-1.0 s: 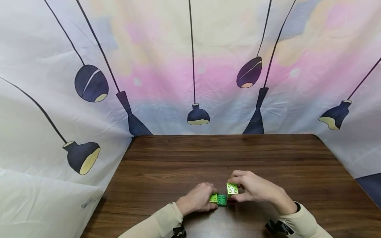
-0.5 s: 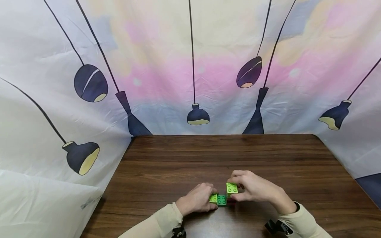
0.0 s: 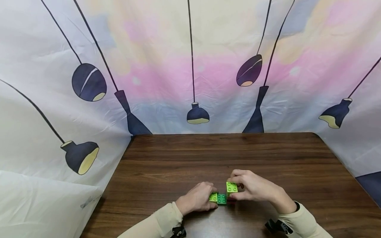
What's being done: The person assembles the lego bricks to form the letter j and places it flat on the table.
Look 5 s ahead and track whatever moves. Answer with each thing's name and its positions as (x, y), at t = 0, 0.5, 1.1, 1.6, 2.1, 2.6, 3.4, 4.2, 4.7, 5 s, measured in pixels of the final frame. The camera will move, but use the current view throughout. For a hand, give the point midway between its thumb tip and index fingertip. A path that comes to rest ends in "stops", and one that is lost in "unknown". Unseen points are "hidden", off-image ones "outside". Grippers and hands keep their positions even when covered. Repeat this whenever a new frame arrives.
lime, pink and black lego stack: (232, 189) (232, 189) (231, 189) (230, 183) (229, 180) (229, 177) (230, 185) (231, 188) stops
left hand: (213, 203) (213, 203) (213, 202) (214, 195) (213, 192) (212, 191) (213, 199) (213, 203) stops
right hand: (223, 192) (224, 194) (222, 189) (223, 176) (223, 170) (223, 168) (222, 176) stops

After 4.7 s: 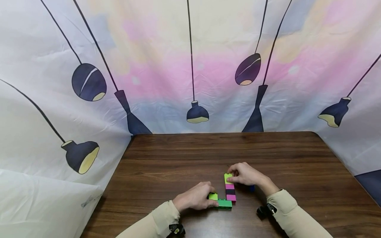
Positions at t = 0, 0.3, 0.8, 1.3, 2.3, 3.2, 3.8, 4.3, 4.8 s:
small blue lego brick: (252, 188) (252, 188) (252, 188) (252, 188) (239, 174) (230, 168) (228, 170) stops
right hand: (222, 178) (223, 177) (232, 175) (247, 180) (237, 173) (227, 168) (224, 170) stops

